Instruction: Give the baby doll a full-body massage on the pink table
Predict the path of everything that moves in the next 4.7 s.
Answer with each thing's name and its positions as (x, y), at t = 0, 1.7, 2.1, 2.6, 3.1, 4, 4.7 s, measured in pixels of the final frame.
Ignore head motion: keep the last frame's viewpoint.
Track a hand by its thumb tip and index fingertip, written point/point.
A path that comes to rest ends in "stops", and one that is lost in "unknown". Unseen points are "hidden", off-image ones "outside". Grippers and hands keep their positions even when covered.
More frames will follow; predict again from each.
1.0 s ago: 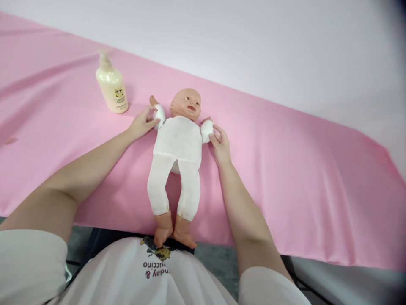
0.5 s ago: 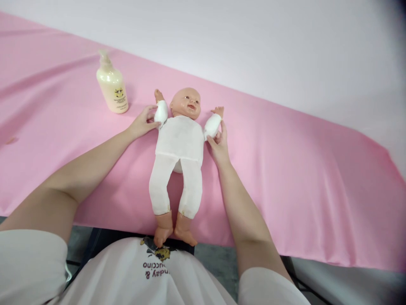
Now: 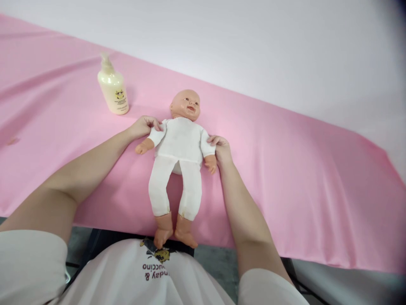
left hand: (161, 134)/(157, 131) (162, 127)/(161, 114) (158, 130)/(156, 127) (160, 131)/(160, 124) unknown

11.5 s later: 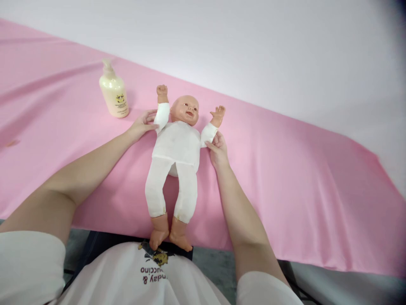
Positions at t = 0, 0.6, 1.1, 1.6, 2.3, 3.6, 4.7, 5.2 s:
left hand: (160, 128)/(159, 111) (158, 133)/(155, 126) (154, 138)/(150, 135) (160, 131)/(156, 120) (160, 126)/(159, 117) (160, 132)/(158, 124) (160, 128)/(155, 115) (160, 126)/(160, 117)
right hand: (205, 143)/(213, 131) (204, 150)/(206, 136) (201, 153)/(209, 156) (207, 144)/(209, 138) (210, 138)/(216, 133) (208, 143)/(210, 146) (208, 142)/(211, 135) (209, 138)/(206, 132)

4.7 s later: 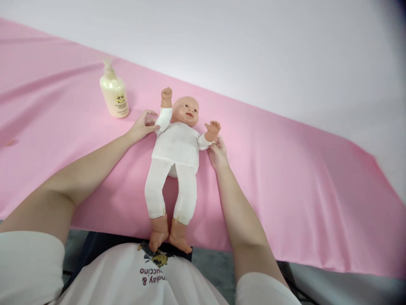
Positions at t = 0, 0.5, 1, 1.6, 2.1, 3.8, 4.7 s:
left hand: (160, 129)/(156, 116) (160, 127)/(160, 118) (159, 127)/(159, 117) (152, 134)/(159, 126) (153, 134)/(157, 128) (160, 127)/(158, 118) (160, 129)/(158, 116)
right hand: (207, 143)/(211, 135) (208, 139)/(206, 133) (207, 141)/(216, 129) (204, 147)/(209, 144) (203, 150)/(208, 147) (214, 137)/(228, 127) (202, 139)/(207, 131)

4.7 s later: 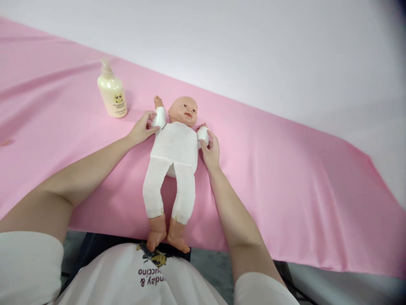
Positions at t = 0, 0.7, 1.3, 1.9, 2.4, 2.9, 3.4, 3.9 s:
left hand: (159, 129)/(157, 116) (159, 128)/(159, 119) (158, 129)/(156, 114) (151, 135)/(154, 132) (149, 136)/(155, 134) stops
right hand: (201, 139)/(206, 131) (204, 138)/(204, 132) (204, 142)/(216, 128) (202, 152)/(204, 148) (204, 154)/(204, 149) (207, 157)/(202, 154) stops

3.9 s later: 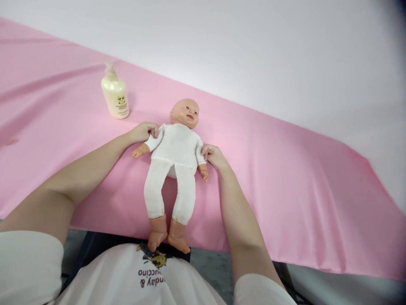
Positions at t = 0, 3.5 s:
left hand: (152, 139)/(155, 138) (146, 110)/(142, 111)

